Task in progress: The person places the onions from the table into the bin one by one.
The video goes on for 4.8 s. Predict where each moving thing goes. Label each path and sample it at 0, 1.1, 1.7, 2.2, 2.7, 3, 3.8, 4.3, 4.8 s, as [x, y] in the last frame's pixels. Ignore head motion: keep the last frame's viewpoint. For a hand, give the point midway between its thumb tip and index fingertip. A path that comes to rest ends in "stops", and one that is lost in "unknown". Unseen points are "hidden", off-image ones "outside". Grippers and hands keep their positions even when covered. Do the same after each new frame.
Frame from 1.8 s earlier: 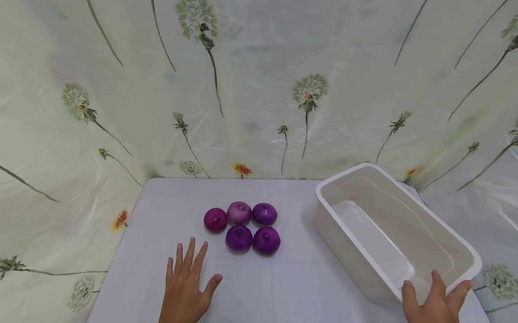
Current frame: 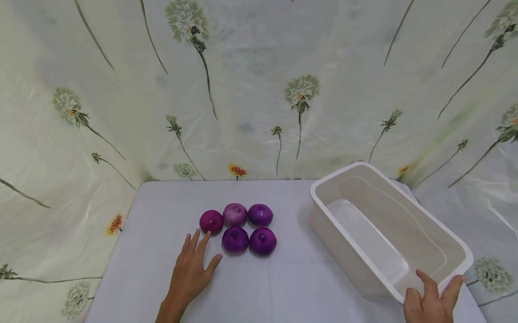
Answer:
dark purple onion: [235, 240] [235, 240] [238, 241] [238, 242] [238, 242] [237, 242] [294, 207] [350, 206] [378, 220]
left hand: [227, 240] [249, 236] [251, 239] [252, 239] [252, 239] [251, 237] [307, 204] [362, 203] [388, 217]

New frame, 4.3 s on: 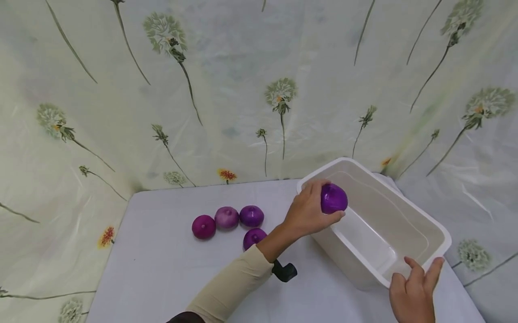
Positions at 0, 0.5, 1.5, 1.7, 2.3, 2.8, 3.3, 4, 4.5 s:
dark purple onion: [333, 199] [358, 211] [352, 233] stops
left hand: [344, 195] [369, 207] [340, 213] [328, 213] [284, 219] [269, 227] [269, 235] stops

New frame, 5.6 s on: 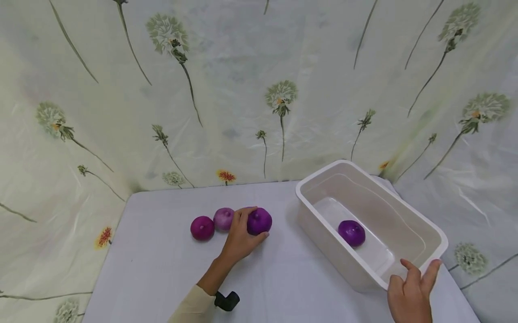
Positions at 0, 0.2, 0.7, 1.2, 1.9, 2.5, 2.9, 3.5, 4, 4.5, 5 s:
purple onion with pale underside: [258, 221] [264, 215] [301, 202] [332, 198] stops
left hand: [273, 219] [278, 212] [313, 198] [342, 194] [343, 195] [314, 199] [277, 199] [233, 208] [221, 220] [218, 224] [217, 219]

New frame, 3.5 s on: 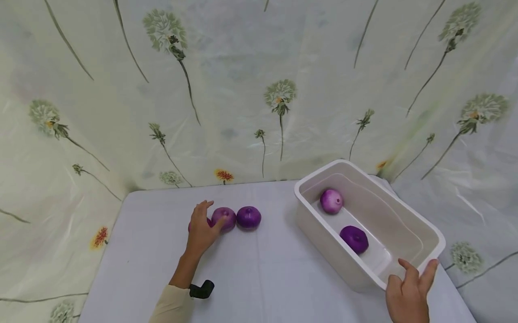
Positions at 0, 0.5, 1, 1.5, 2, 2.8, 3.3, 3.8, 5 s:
small magenta onion: [208, 223] [202, 226] [200, 227] [198, 224] [238, 208] [290, 198] [318, 195] [334, 202] [314, 207]
left hand: [231, 208] [219, 220] [216, 224] [215, 219] [253, 204] [303, 194] [330, 192] [348, 198] [314, 196]

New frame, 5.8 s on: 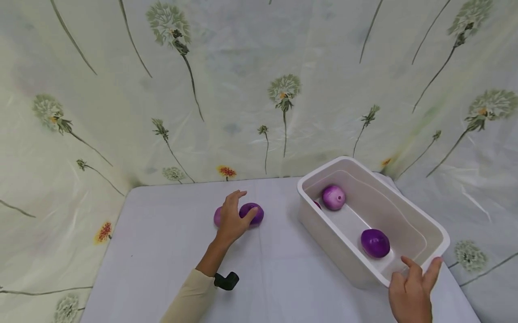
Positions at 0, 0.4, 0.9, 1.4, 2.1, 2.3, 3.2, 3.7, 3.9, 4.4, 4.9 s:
light pinkish-purple onion: [219, 216] [219, 216] [226, 215] [228, 216] [227, 216] [225, 217] [258, 193] [299, 187] [309, 189] [331, 194] [349, 203]
left hand: [261, 199] [248, 205] [242, 211] [242, 213] [240, 214] [239, 214] [270, 191] [309, 186] [319, 187] [341, 190] [359, 200]

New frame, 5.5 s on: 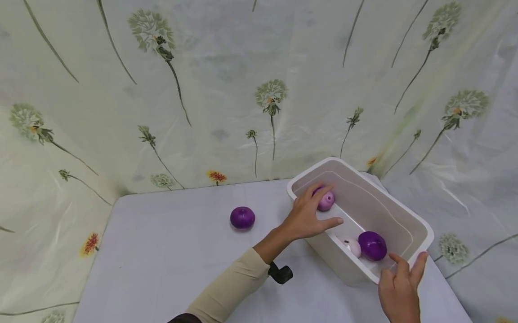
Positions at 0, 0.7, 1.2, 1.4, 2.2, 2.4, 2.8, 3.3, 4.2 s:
left hand: [344, 200] [320, 198] [282, 199] [271, 201] [257, 209] stops

